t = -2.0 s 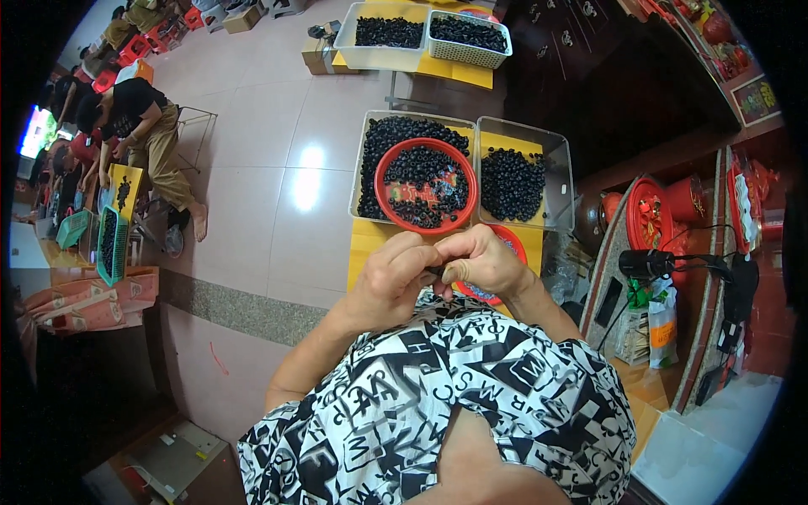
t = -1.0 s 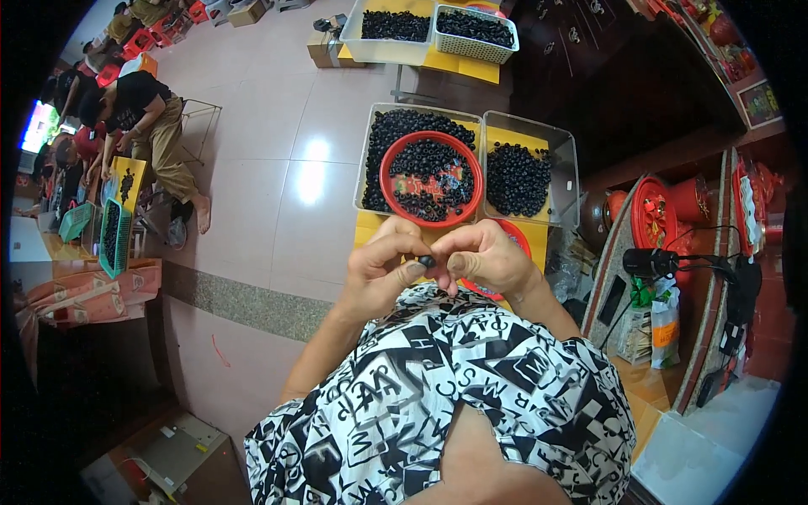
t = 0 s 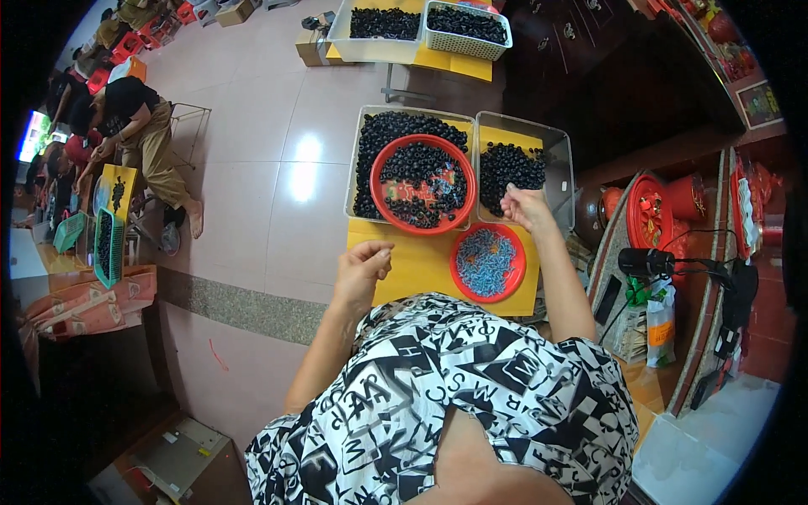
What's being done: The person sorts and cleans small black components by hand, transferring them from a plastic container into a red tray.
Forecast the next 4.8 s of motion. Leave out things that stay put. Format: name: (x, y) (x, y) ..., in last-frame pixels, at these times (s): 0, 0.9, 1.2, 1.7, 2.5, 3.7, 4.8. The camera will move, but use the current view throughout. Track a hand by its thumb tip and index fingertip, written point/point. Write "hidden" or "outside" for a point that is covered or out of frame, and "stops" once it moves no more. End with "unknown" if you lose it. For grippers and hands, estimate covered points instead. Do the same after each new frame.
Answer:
small black wheel-shaped part: hidden (406, 198) (400, 230) (413, 255) (370, 276) (359, 259) (396, 260)
left hand: (389, 253)/(393, 247) (372, 241)/(370, 227) (398, 240)/(396, 219) (405, 260)/(412, 243) (360, 279)/(372, 255) (348, 269)/(358, 243) (385, 272)/(397, 241)
right hand: (504, 189)/(502, 197) (407, 196)/(403, 199) (409, 227)/(395, 227) (417, 250)/(412, 247) (419, 197)/(420, 198) (459, 187)/(452, 182) (420, 267)/(410, 255)

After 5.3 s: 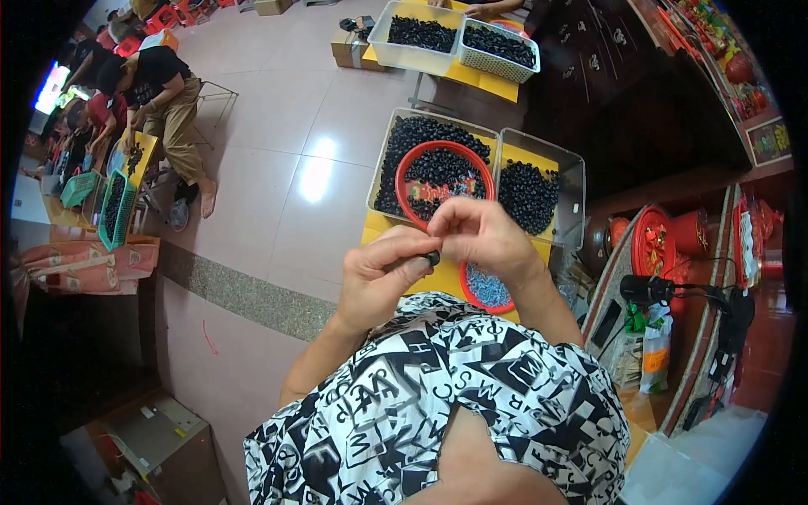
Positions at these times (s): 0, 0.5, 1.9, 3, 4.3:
small black wheel-shaped part: (432, 258) (358, 235) (441, 232) (435, 249) (442, 251)
left hand: (425, 261)/(433, 241) (349, 242)/(357, 221) (429, 235)/(441, 217) (422, 253)/(438, 232) (435, 256)/(446, 241)
right hand: (448, 232)/(444, 224) (449, 188)/(446, 186) (461, 228)/(458, 221) (462, 251)/(457, 242) (455, 254)/(458, 247)

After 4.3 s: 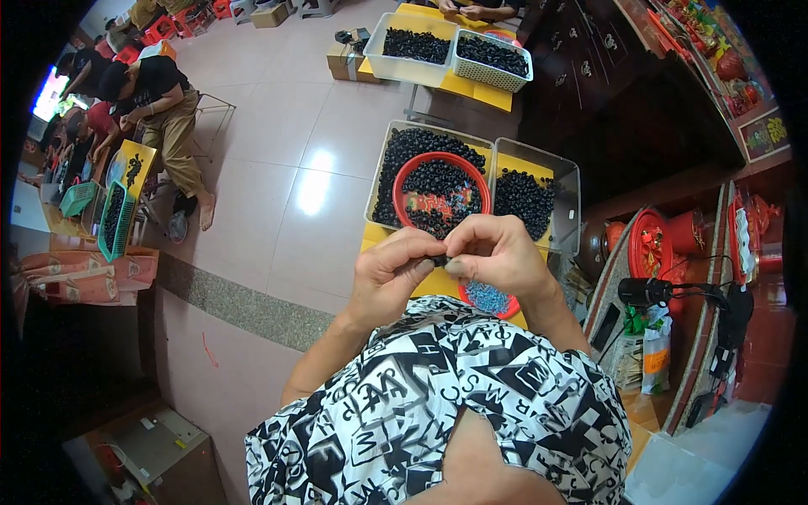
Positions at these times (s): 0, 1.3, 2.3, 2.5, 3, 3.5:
small black wheel-shaped part: (439, 260) (446, 257) (451, 240) (457, 242) (457, 253) (451, 246)
left hand: (433, 265)/(443, 250) (442, 258)/(458, 244) (440, 238)/(457, 232) (447, 242)/(462, 233) (453, 255)/(463, 242) (442, 248)/(454, 235)
right hand: (452, 263)/(455, 256) (460, 268)/(441, 251) (466, 240)/(453, 252) (477, 241)/(462, 255) (470, 256)/(465, 250) (477, 250)/(472, 243)

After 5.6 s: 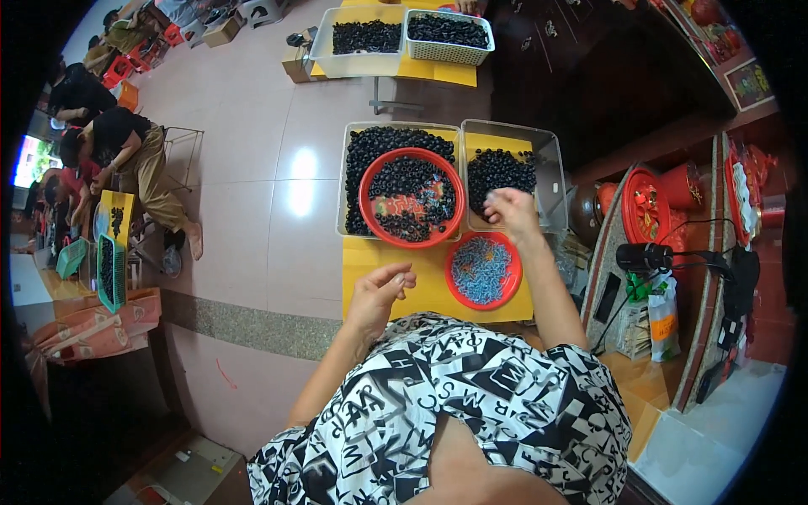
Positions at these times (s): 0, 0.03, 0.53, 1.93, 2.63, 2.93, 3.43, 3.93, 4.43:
round red tray of black parts: (412, 198) (412, 198) (412, 198) (389, 297) (397, 285) stops
left hand: (403, 276)/(408, 264) (402, 278)/(407, 269) (385, 249)/(379, 243) (363, 327)/(363, 322) (369, 309)/(368, 303) (376, 309)/(368, 294) (364, 311)/(356, 297) (386, 283)/(387, 277) (397, 277)/(397, 273)
right hand: (488, 197)/(485, 197) (494, 191)/(492, 192) (492, 225)/(499, 219) (437, 318)/(436, 305) (439, 306)/(443, 290) (441, 310)/(446, 298) (431, 279)/(423, 275) (427, 277)/(428, 276) (421, 293)/(422, 289)

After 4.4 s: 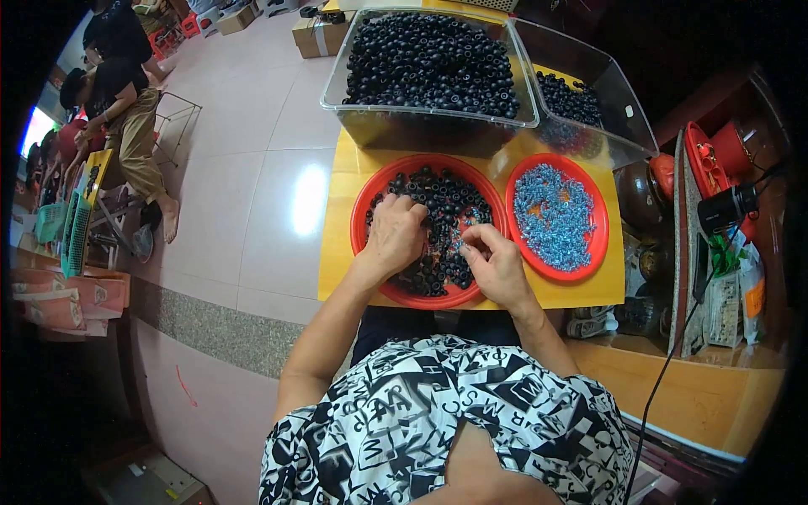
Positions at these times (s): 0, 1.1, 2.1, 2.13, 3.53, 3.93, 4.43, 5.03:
small black wheel-shaped part: hidden (402, 258) (423, 286) (424, 287) (394, 281) (406, 278) (419, 281) (421, 287)
small black ring cap: hidden hidden hidden hidden hidden (440, 262) (428, 280) (428, 287)
left hand: (420, 227)/(421, 219) (397, 256)/(400, 251) (415, 286)/(426, 270) (417, 288)/(427, 272) (386, 285)/(393, 271) (398, 280)/(404, 266) (410, 285)/(416, 268) (419, 292)/(422, 280)
right hand: (466, 247)/(467, 239) (422, 270)/(416, 261) (440, 287)/(435, 284) (441, 288)/(436, 285) (428, 238)/(424, 233) (450, 260)/(437, 254) (438, 280)/(430, 274) (435, 281)/(431, 276)

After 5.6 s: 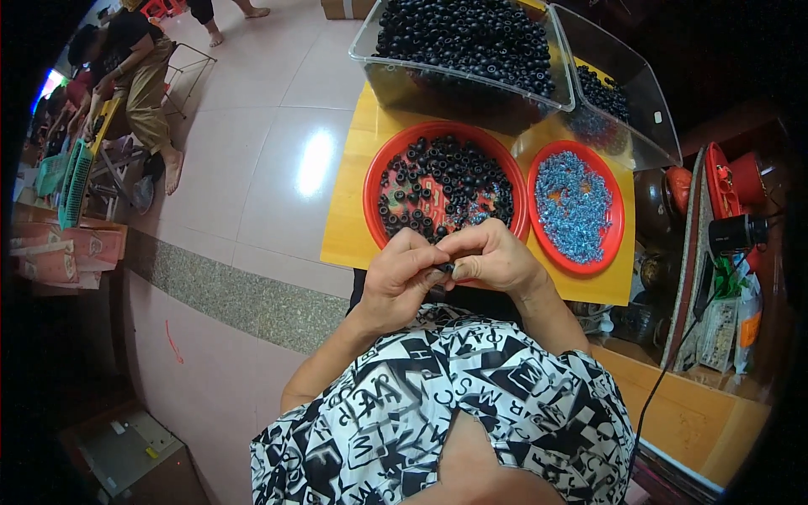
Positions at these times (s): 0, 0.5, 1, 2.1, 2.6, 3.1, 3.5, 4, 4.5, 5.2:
left hand: (441, 269)/(448, 259) (440, 267)/(448, 252) (417, 277)/(412, 258) (416, 195)/(422, 183) (422, 197)/(426, 189) (435, 195)/(443, 186) (432, 192)/(434, 184) (432, 233)/(436, 219) (421, 231)/(422, 220) (424, 229)/(426, 218)
right hand: (451, 270)/(435, 262) (449, 264)/(439, 260) (608, 107)/(609, 98) (563, 215)/(564, 200) (563, 206)/(560, 199) (575, 200)/(572, 194) (578, 195)/(575, 188) (550, 191)/(544, 185) (542, 197)/(539, 186) (487, 188)/(485, 186)

